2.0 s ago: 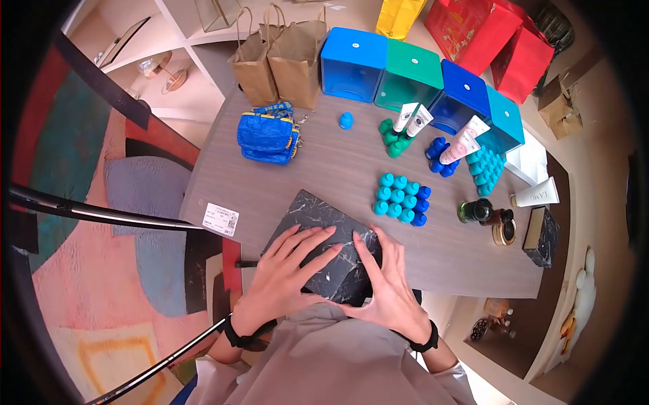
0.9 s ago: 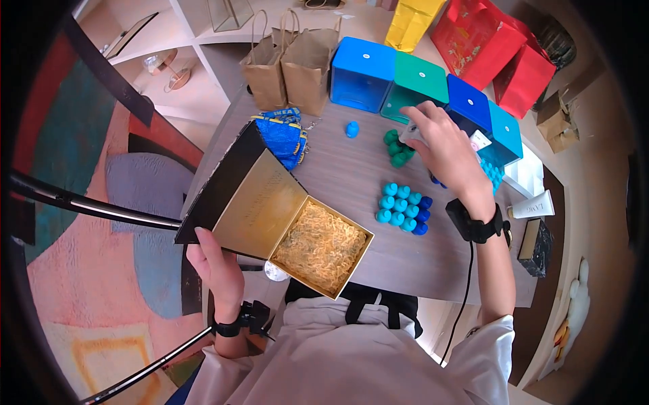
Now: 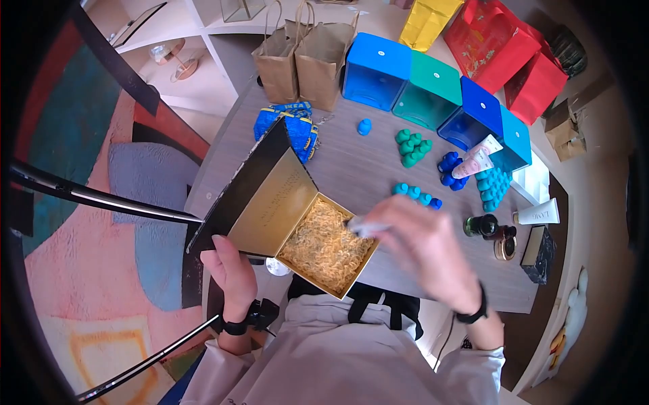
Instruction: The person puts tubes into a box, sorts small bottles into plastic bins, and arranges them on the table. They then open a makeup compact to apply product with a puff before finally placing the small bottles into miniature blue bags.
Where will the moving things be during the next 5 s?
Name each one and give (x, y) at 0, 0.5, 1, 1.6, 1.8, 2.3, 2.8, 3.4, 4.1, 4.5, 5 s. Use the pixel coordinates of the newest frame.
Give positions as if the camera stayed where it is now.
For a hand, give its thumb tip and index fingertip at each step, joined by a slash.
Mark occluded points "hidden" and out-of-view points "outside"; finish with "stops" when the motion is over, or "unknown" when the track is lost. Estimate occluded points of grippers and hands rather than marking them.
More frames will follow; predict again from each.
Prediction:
black marble gift box: (316, 239) (317, 240) (321, 239) (321, 239) (321, 241) (311, 246) (347, 248) (342, 250) (465, 308) (507, 326) (537, 299)
black marble gift box: (537, 254) (537, 254) (537, 254) (537, 254) (537, 254) (537, 254) (537, 254) (537, 254) (537, 254) (537, 254) (564, 278)
pair of white tubes with dark caps: (367, 227) (320, 264) (320, 264) (320, 264) (320, 264) (320, 264) hidden hidden hidden hidden hidden
pair of pink tubes: (477, 159) (477, 159) (478, 160) (496, 160) (454, 213) (331, 233) hidden hidden hidden hidden hidden
left hand: (209, 237)/(235, 217) (210, 237)/(231, 221) (220, 246)/(230, 217) (226, 250)/(235, 202) (241, 251)/(241, 206) (253, 263)/(273, 201) (329, 378)/(367, 293) (305, 244)/(294, 210) (407, 323)/(400, 277) (489, 317)/(465, 288) (528, 296)/(517, 269)
right hand: (384, 234)/(373, 221) (369, 271)/(366, 260) (470, 166)/(484, 130) (493, 160)/(500, 150) (446, 220)/(450, 206) (349, 258)/(352, 248) (445, 274)/(458, 256) (340, 296)/(375, 233) (427, 351)/(470, 322) (531, 265)/(561, 270) (556, 288)/(573, 291)

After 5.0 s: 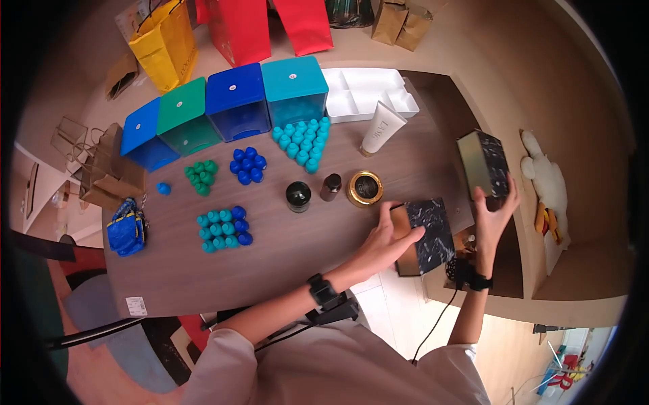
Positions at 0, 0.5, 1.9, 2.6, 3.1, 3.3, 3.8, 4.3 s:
black marble gift box: (422, 236) (426, 191) (430, 180) stops
black marble gift box: (484, 167) (464, 179) (299, 280) (261, 293) (246, 295) (249, 290) (245, 283) (251, 281)
green bottle with round black cap: (298, 196) (298, 196) (298, 196) (290, 196) (294, 207) (296, 266) (255, 294) (237, 275)
left hand: (423, 230)/(398, 202) (429, 245)/(432, 218) (302, 312)/(309, 282) (245, 304)/(216, 268) (222, 302)/(194, 263) (216, 304)/(193, 263) (193, 300)/(185, 255) (208, 299)/(197, 256)
right hand: (476, 188)/(508, 173) (458, 199)/(490, 187) (344, 321)/(306, 268) (289, 215)/(288, 189) (299, 222)/(294, 196) (306, 280)/(308, 242) (279, 292)/(269, 268) (318, 200)/(324, 176)

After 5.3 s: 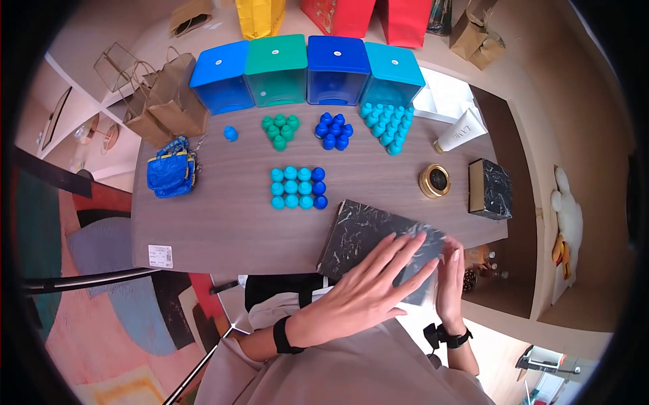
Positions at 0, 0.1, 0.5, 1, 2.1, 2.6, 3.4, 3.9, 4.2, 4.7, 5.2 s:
black marble gift box: (373, 250) (365, 245) (368, 243) (463, 218) (507, 181) (501, 173) stops
bunch of small teal and dark blue bottles: (298, 188) (298, 188) (298, 188) (298, 188) (298, 188) (298, 188) (298, 188) (298, 188) (298, 188) (303, 189) (313, 200)
left hand: (398, 316)/(438, 261) (386, 316)/(423, 263) (355, 291)/(337, 232) (361, 258)/(366, 222) (260, 170)/(260, 147) (257, 184)/(246, 162) (242, 171)/(264, 169) (255, 169)/(263, 160) (268, 175)/(270, 156) (309, 221)/(308, 160) (316, 220)/(316, 166)
right hand: (456, 251)/(443, 237) (448, 262)/(443, 239) (372, 288)/(391, 223) (438, 272)/(485, 224) (486, 198)/(523, 198) (484, 188)/(520, 186) (349, 210)/(366, 181) (420, 190)/(448, 168) (418, 193)/(435, 169) (329, 237)/(346, 185) (313, 225)/(320, 170)

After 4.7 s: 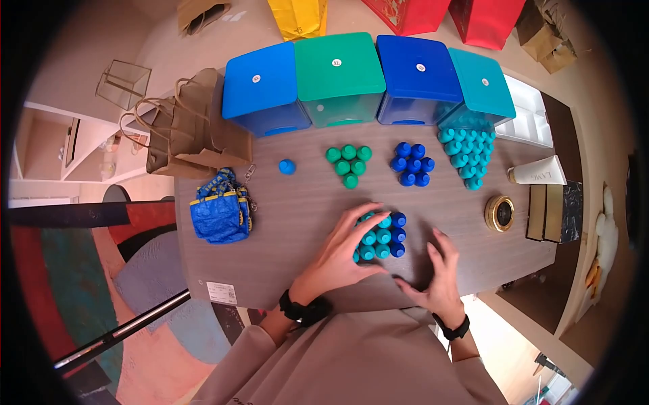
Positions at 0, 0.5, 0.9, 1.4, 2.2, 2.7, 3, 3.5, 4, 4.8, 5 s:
bunch of small teal and dark blue bottles: (378, 237) (388, 245) (398, 251) stops
small light blue bottle: (287, 167) (287, 167) (287, 167) (287, 167) (287, 167) (287, 167) (287, 167) (287, 167) (287, 167) (302, 185) (303, 190)
clear drawer of light blue bin: (274, 119) (274, 119) (274, 119) (274, 119) (274, 119) (274, 119) (272, 120) (269, 127) (268, 135) (275, 148) (275, 148)
left hand: (385, 271)/(388, 213) (390, 266)/(396, 216) (403, 274)/(405, 222) (408, 281)/(407, 225) (261, 150)/(262, 136) (252, 142)/(262, 134) (251, 143)/(264, 132) (257, 151)/(266, 140) (268, 169)/(270, 158) (311, 193)/(293, 183) (307, 191)/(293, 187)
right hand: (400, 278)/(428, 242) (386, 269)/(400, 220) (392, 268)/(408, 224) (390, 275)/(408, 233) (385, 285)/(405, 239) stops

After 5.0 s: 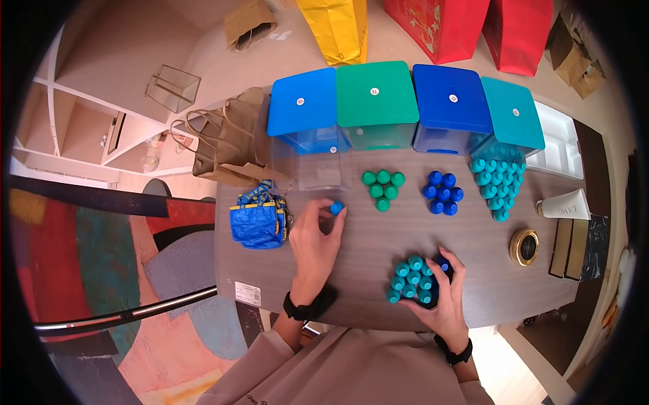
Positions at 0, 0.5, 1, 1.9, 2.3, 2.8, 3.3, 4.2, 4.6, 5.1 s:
small light blue bottle: (337, 209) (298, 158) (321, 155) (295, 143) (295, 143) hidden hidden hidden hidden hidden
clear drawer of light blue bin: (313, 167) (313, 167) (313, 167) (307, 163) (309, 152) (312, 142) stops
bunch of small green bottles: (383, 188) (383, 188) (383, 188) (383, 188) (383, 188) (383, 188) (383, 188) (392, 197) (396, 223) (377, 234)
bunch of small dark blue bottles: (443, 192) (443, 192) (443, 192) (443, 192) (443, 192) (443, 192) (443, 192) (435, 190) (453, 222) (454, 224)
left hand: (341, 210)/(328, 205) (298, 159)/(296, 148) (308, 155)/(316, 144) (321, 204)/(320, 194) (319, 182)/(317, 170) (327, 175)/(324, 147) (332, 177)/(322, 144) (395, 216)/(404, 198) (396, 242)/(407, 226) (360, 211)/(371, 184)
right hand: (402, 303)/(426, 261) (401, 304)/(426, 262) (403, 304)/(426, 263) (401, 307)/(426, 262) (402, 309)/(428, 262) (404, 312)/(428, 263) (403, 313)/(428, 264) (426, 206)/(422, 182) (449, 240)/(445, 219) (397, 213)/(392, 190)

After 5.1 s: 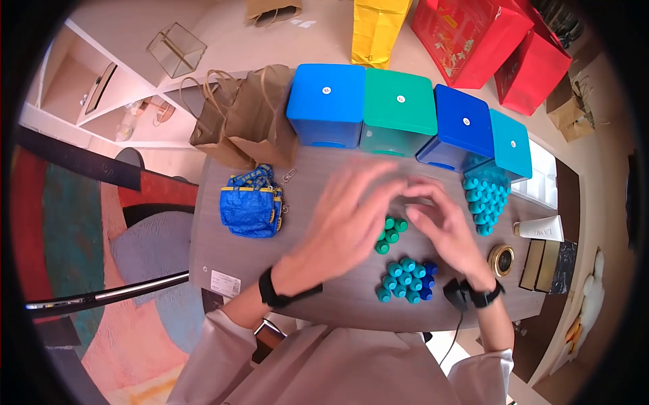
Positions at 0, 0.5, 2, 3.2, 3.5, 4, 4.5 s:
clear drawer of green bin: (392, 142) (404, 146) (384, 175) (377, 176) stops
bunch of small green bottles: (389, 233) (389, 233) (371, 232) (362, 252) (355, 249) (354, 249) (376, 181)
left hand: (381, 208)/(401, 183) (388, 142)/(401, 122) (359, 203)/(367, 194) (366, 264)/(368, 235) (353, 262)/(354, 231) (350, 263)/(347, 224) (352, 262)/(348, 225)
right hand: (409, 215)/(405, 193) (404, 154)/(394, 150) (376, 255)/(365, 233) (379, 262)/(373, 241) (380, 263)/(363, 243) (385, 267)/(361, 244) (379, 184)/(375, 166)

